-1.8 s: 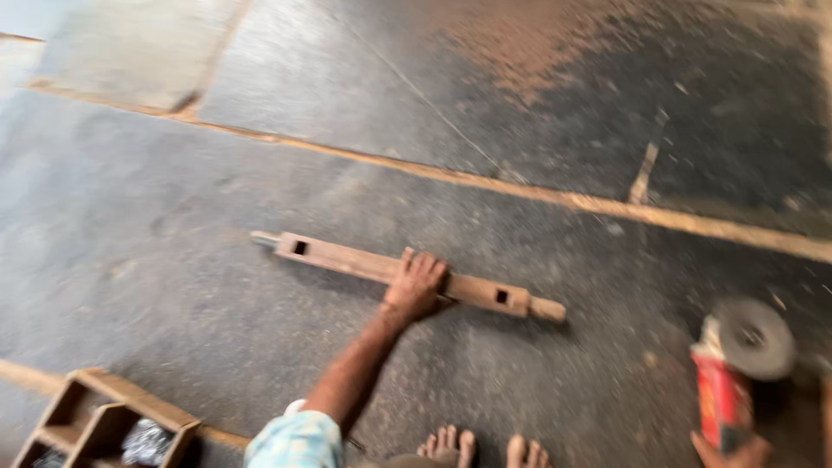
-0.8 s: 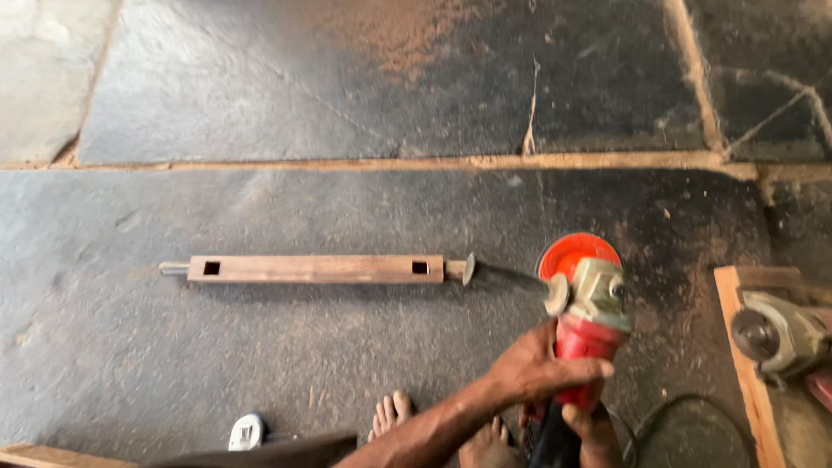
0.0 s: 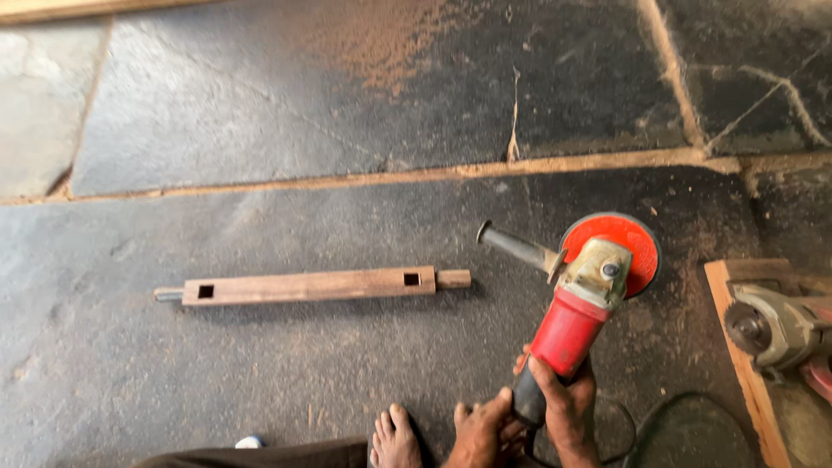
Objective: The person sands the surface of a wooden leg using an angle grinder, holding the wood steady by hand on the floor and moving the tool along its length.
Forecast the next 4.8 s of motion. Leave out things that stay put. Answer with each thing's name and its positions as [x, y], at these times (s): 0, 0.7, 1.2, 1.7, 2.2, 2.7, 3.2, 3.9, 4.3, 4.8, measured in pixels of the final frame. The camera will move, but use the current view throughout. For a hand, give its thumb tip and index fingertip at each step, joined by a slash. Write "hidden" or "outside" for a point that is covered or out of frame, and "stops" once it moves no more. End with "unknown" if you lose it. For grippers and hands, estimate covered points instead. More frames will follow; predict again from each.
wooden leg with square mortises: [311, 286] [311, 278] [308, 276] [307, 274] [306, 271] [308, 268] stops
red angle grinder: [572, 321] [497, 330] [476, 331] [482, 335] [507, 322] [481, 310] [508, 315] [479, 310] [508, 313] [485, 309]
left hand: [499, 391]/[508, 401] [380, 303]/[352, 268] [380, 309]/[355, 272] [382, 306]/[354, 274] [382, 298]/[351, 271] [381, 294]/[350, 271] [382, 292]/[351, 269] [381, 291]/[349, 267] [383, 293]/[351, 269] [379, 284]/[352, 267]
right hand: [537, 359]/[547, 336] [494, 370]/[490, 360] [474, 367]/[469, 366] [483, 373]/[479, 369] [503, 361]/[499, 355] [481, 345]/[472, 352] [506, 353]/[499, 353] [480, 347]/[474, 351] [506, 348]/[502, 346] [489, 346]/[479, 349]

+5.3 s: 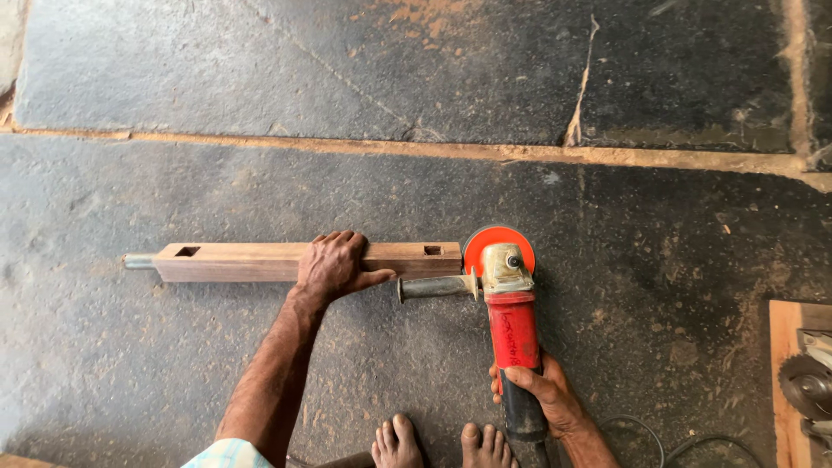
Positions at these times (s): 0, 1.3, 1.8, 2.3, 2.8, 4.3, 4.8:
wooden leg with square mortises: [308, 261] [305, 267] [305, 269] [307, 274] stops
red angle grinder: [511, 321] [521, 333] [524, 329] [556, 349] [514, 344] [518, 349] [521, 342]
left hand: [392, 277]/[360, 252] [391, 287]/[357, 254] [392, 292]/[358, 256] [388, 292]/[360, 260] [382, 295]/[364, 252] [370, 297]/[362, 260] [381, 296]/[363, 256]
right hand: [511, 367]/[500, 354] [524, 383]/[508, 370] [523, 379]/[508, 367] [553, 402]/[538, 385] [517, 394]/[503, 382] [523, 400]/[506, 386] [525, 394]/[508, 383]

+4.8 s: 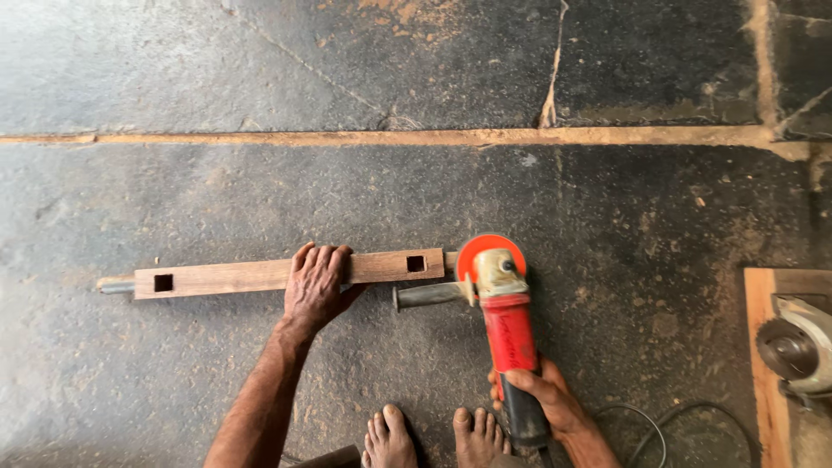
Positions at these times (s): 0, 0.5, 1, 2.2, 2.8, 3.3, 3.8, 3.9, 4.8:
wooden leg with square mortises: [289, 274] [289, 273] [291, 272] [288, 259] [287, 282] [288, 286] [287, 284] [285, 287] [288, 293]
red angle grinder: [507, 324] [543, 335] [514, 340] [523, 327] [506, 318] [517, 328] [502, 332] [516, 336] [503, 327]
left hand: [367, 287]/[346, 248] [367, 285]/[345, 247] [375, 285]/[346, 251] [369, 258]/[342, 246] [370, 299]/[343, 258] [373, 306]/[349, 265] stops
right hand: [513, 374]/[497, 365] [544, 386]/[526, 375] [517, 386]/[502, 372] [528, 380]/[513, 366] [515, 373]/[496, 369] [520, 379]/[506, 367] [509, 383]/[494, 377] [521, 385]/[505, 374] [515, 378]/[502, 373]

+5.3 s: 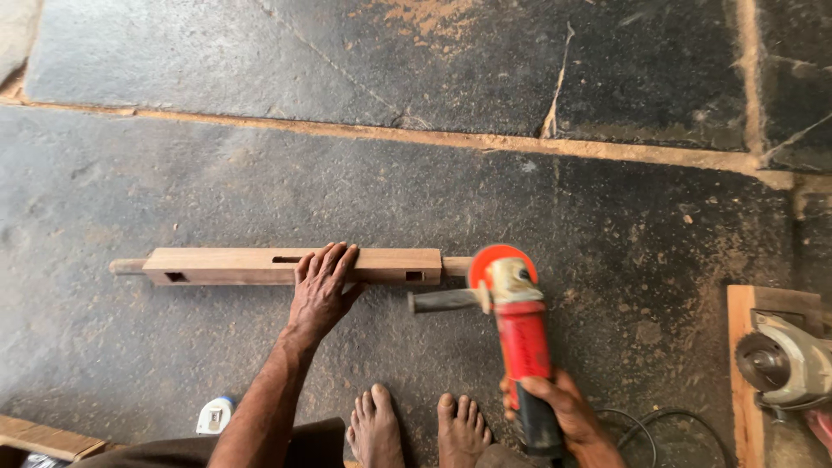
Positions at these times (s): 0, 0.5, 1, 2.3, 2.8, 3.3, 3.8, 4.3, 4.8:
wooden leg with square mortises: [294, 266] [295, 267] [294, 265] [295, 260] [295, 258] [298, 258] [296, 256] stops
red angle grinder: [521, 330] [493, 318] [532, 332] [514, 326] [505, 317] [518, 318] [502, 325] [510, 329] [497, 318]
left hand: [363, 289]/[352, 247] [364, 290]/[354, 249] [364, 288]/[354, 247] [363, 281]/[355, 243] [363, 280]/[356, 242] [366, 279]/[358, 241] [365, 279]/[358, 242] [370, 275]/[358, 244] [370, 261]/[357, 241]
right hand: [528, 381]/[512, 366] [498, 366]/[486, 363] [535, 383]/[515, 379] [521, 375]/[503, 364] [511, 364]/[495, 352] [521, 365]/[507, 354] [507, 369]/[491, 361] [515, 377]/[497, 374] [502, 364]/[488, 358]

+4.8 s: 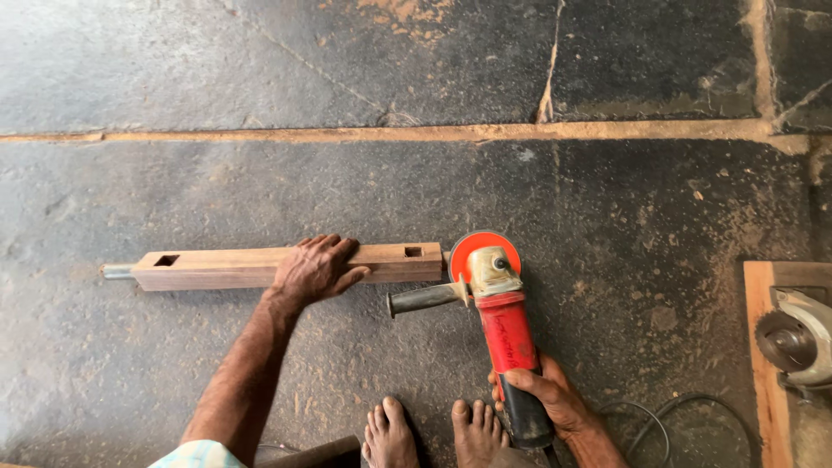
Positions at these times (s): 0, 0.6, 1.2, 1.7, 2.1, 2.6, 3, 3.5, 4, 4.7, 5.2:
red angle grinder: [504, 321] [534, 329] [522, 328] [509, 318] [511, 328] [520, 339] [541, 346] [493, 299] [517, 308] [531, 324] [512, 338]
left hand: [367, 270]/[351, 249] [369, 272]/[352, 248] [370, 270]/[347, 248] [371, 269]/[347, 245] [362, 285]/[358, 244] [362, 288]/[355, 247] [375, 278]/[352, 236] [384, 273]/[355, 231] [385, 274]/[357, 236] [369, 281]/[358, 243] [369, 268]/[369, 234]
right hand: [514, 372]/[499, 362] [538, 382]/[521, 369] [527, 381]/[510, 369] [515, 368]/[499, 358] [518, 379]/[501, 369] [528, 397]/[510, 386] [543, 399]/[528, 380] [499, 350]/[488, 340] [521, 358]/[507, 347] [533, 372]/[515, 358] [521, 389]/[509, 377]

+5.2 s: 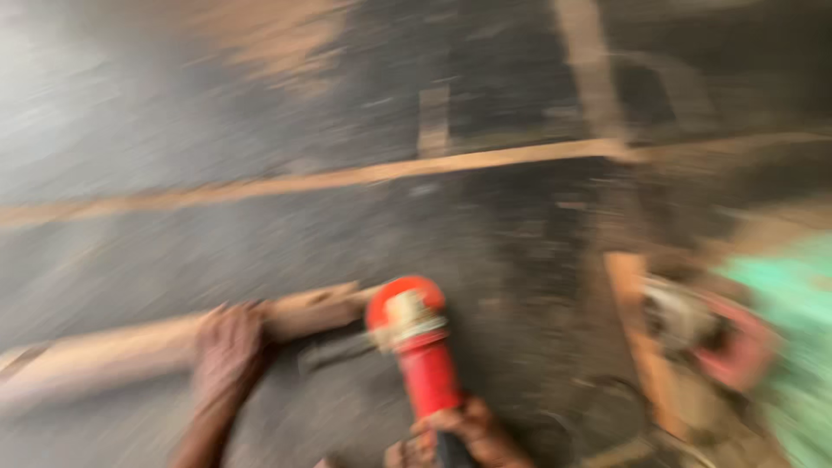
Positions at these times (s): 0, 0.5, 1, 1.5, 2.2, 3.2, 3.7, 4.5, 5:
wooden leg with square mortises: [182, 342] [220, 326] [168, 351] [164, 348] [169, 353] [169, 322] [169, 323] [170, 324] [167, 318]
red angle grinder: [425, 364] [409, 350] [415, 357] [425, 358] [417, 357] [400, 325] [410, 320] [399, 318] [436, 332]
left hand: [274, 325]/[267, 291] [260, 345]/[246, 300] [267, 343]/[251, 309] [267, 344]/[250, 308] [270, 346]/[253, 313] [286, 311]/[245, 291] [285, 305]/[245, 289] [288, 313]/[246, 290] [282, 299]/[247, 285]
right hand: [440, 412]/[430, 403] [420, 418]/[405, 400] [431, 407]/[416, 401] [440, 408]/[422, 397] [433, 405]/[420, 407] [413, 373]/[406, 366] [424, 365]/[412, 354] [408, 361]/[400, 353] [442, 377]/[430, 367]

